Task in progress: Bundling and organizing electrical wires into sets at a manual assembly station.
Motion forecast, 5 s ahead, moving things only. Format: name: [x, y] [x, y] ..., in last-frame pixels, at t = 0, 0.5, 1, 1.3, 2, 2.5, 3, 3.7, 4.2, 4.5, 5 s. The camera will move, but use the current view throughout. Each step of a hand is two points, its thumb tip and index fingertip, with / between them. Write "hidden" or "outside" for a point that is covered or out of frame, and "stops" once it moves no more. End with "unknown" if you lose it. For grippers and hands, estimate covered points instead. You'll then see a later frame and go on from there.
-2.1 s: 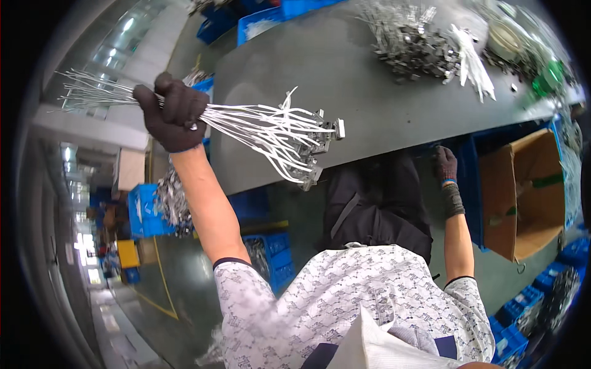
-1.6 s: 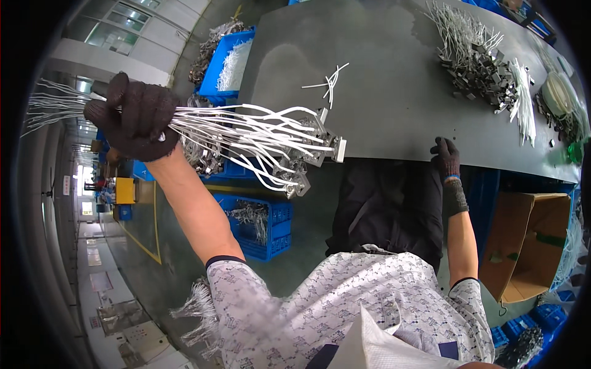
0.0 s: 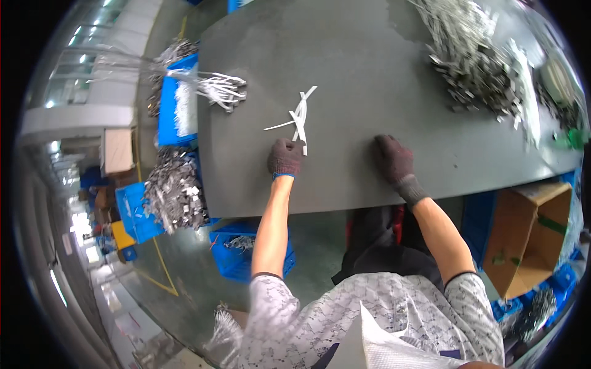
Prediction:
short white sleeve: hidden [331, 131] [323, 142] [327, 138] [404, 141] [390, 135] [419, 155] [464, 210] [412, 140] [401, 138] [401, 138]
thin wire with metal terminal: hidden hidden hidden [470, 139] [428, 178] [442, 200] [449, 214] [460, 108] [407, 89] [403, 86] [403, 86]
left hand: [296, 145]/[291, 147] [336, 139]/[335, 142] [335, 152]/[327, 145] [340, 146]/[330, 139] [412, 146]/[412, 143] [397, 138]/[396, 132] [417, 153]/[418, 151] [457, 211]/[455, 210] [408, 151]/[408, 157] [323, 135]/[315, 136] [312, 138]/[310, 142]
right hand: [378, 148]/[379, 140] [418, 152]/[419, 140] [450, 108]/[457, 107] [455, 188]/[449, 180] [444, 238]/[445, 233] [449, 237]/[450, 236] [451, 246]/[451, 243] [450, 202]/[457, 191] [470, 115]/[485, 103] [475, 94]/[479, 95] [463, 161]/[460, 154]

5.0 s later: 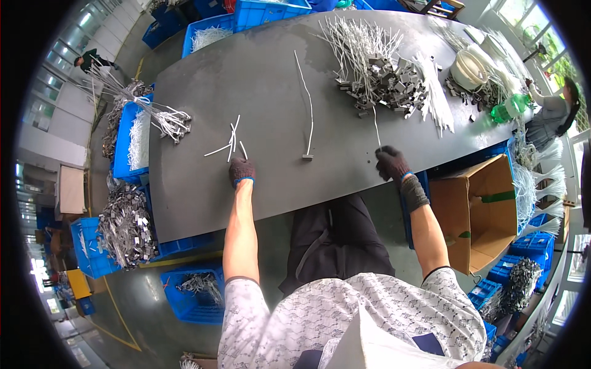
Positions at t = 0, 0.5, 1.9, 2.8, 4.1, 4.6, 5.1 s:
short white sleeve: [244, 151] [263, 157] [360, 164] [310, 150] stops
short white sleeve: [217, 150] [217, 150] [217, 150] [223, 148] [315, 117] [365, 156] [341, 147]
thin wire with metal terminal: [375, 115] [408, 197] [339, 98] [323, 105] stops
thin wire with metal terminal: hidden hidden hidden [377, 115] [362, 177] [338, 94] [326, 104]
left hand: [248, 160]/[246, 164] [274, 163]/[276, 167] [368, 178]/[367, 182] [211, 154]/[209, 152] [333, 131]/[334, 134] [371, 170]/[370, 174] [348, 165]/[346, 168]
right hand: [378, 155]/[375, 152] [405, 277]/[406, 272] [364, 183]/[368, 171] [376, 134]/[374, 140] [392, 242]/[391, 241] [377, 190]/[380, 182] [360, 148]/[365, 140]

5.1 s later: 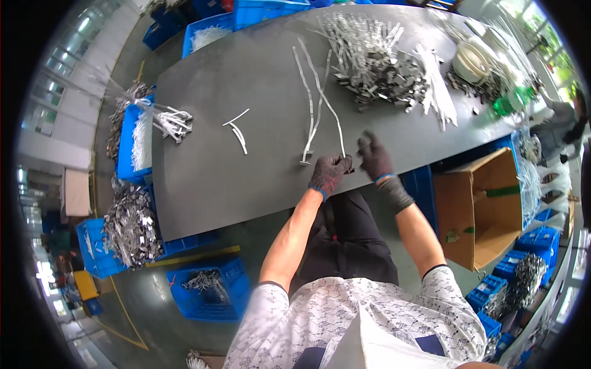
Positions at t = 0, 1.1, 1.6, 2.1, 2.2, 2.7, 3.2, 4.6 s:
short white sleeve: [342, 143] [322, 140] stops
short white sleeve: [240, 135] [213, 125] [247, 138] [293, 115] [296, 114] [349, 139] [365, 181] [319, 149]
short white sleeve: [236, 117] [236, 117] [236, 117] [236, 117] [236, 117] [236, 117] [236, 117] [253, 108]
thin wire with metal terminal: [326, 100] [310, 106] stops
thin wire with metal terminal: hidden [382, 111] [393, 180] [359, 176] [358, 178] [349, 139] [317, 116] [318, 97]
left hand: [349, 161]/[347, 164] [219, 134]/[214, 137] [260, 148]/[261, 146] [316, 119]/[319, 122] [317, 121]/[320, 126] [369, 174]/[368, 174] [366, 172]/[366, 175] [262, 119]/[257, 124]
right hand: [361, 144]/[366, 135] [381, 151]/[377, 151] [406, 249]/[407, 249] [402, 235]/[402, 233] [402, 237]/[401, 236] [388, 217]/[387, 215] [376, 205]/[375, 203] [400, 167]/[397, 165]

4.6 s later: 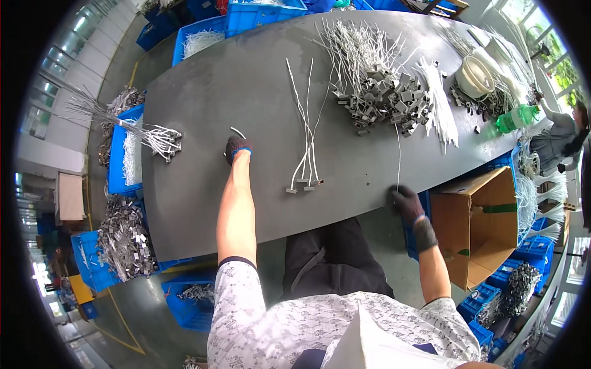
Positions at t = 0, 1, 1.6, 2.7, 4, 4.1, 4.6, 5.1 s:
short white sleeve: [238, 132] [270, 190] [364, 204] hidden hidden hidden hidden hidden
short white sleeve: [226, 182] [226, 182] [226, 182] [222, 166] [292, 170] [331, 185] [363, 216] hidden
thin wire with metal terminal: [399, 143] [354, 208] [330, 110] [295, 114] hidden hidden hidden hidden
thin wire with metal terminal: hidden hidden hidden [403, 129] [353, 214] [363, 214] [330, 138] [312, 145]
left hand: [248, 141]/[244, 145] [298, 155]/[302, 159] [357, 191]/[355, 196] [236, 170]/[227, 173] [316, 155]/[319, 159] [339, 165]/[341, 170] [366, 206]/[366, 206] [314, 176]/[312, 177]
right hand: [394, 193]/[391, 189] [393, 259]/[391, 255] [372, 212]/[367, 203] [397, 133]/[407, 126] [387, 254]/[386, 251] [390, 257]/[389, 254] [360, 218]/[367, 197] [387, 210]/[384, 205]

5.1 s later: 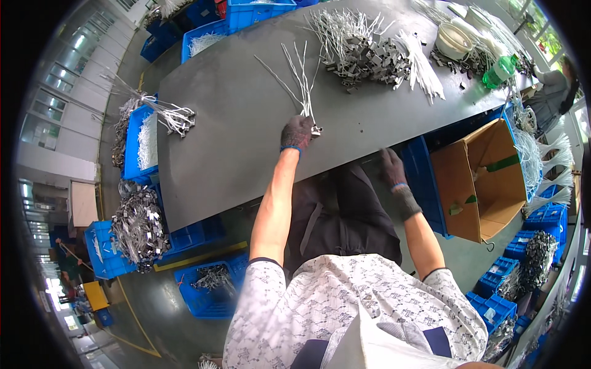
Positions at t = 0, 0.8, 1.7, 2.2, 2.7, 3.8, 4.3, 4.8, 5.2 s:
thin wire with metal terminal: [304, 88] [273, 86] [274, 84] hidden hidden hidden hidden hidden hidden
handful of white sleeves: hidden hidden hidden hidden hidden [147, 144] [145, 135] [140, 130] [134, 127]
left hand: [310, 121]/[310, 124] [263, 133]/[254, 129] [242, 168]/[233, 166] [243, 175]/[238, 170] [141, 161]/[134, 165] [154, 154]/[154, 158] [151, 142]/[152, 146] [147, 135]/[145, 139] [138, 133]/[136, 134]
right hand: [383, 150]/[381, 148] [398, 195]/[398, 191] [305, 169]/[303, 164] [205, 113]/[202, 109] [194, 102]/[192, 90] [194, 91]/[194, 87] stops

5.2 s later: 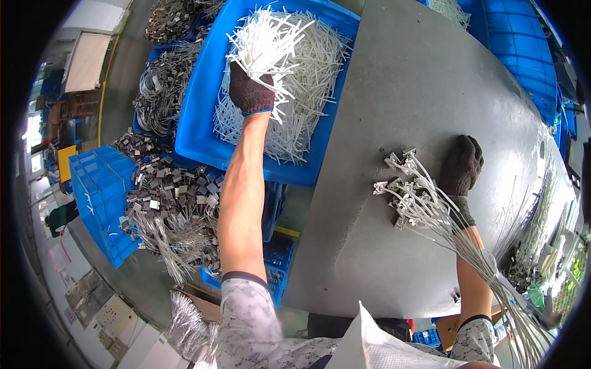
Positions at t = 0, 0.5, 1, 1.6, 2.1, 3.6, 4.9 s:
handful of white sleeves: [265, 48] [246, 43] [246, 159] [421, 292] [458, 265] [449, 266] [449, 266]
left hand: [259, 59]/[251, 54] [241, 47]/[228, 36] [174, 141]/[178, 88] [419, 287]/[403, 284] [453, 261]/[440, 252] [370, 280]/[366, 275] [413, 281]/[407, 280]
right hand: [461, 145]/[466, 137] [460, 147]/[466, 138] [455, 142]/[464, 128] [479, 243]/[479, 233] [470, 293]/[469, 288] [431, 304]/[431, 294] [443, 313]/[444, 308]

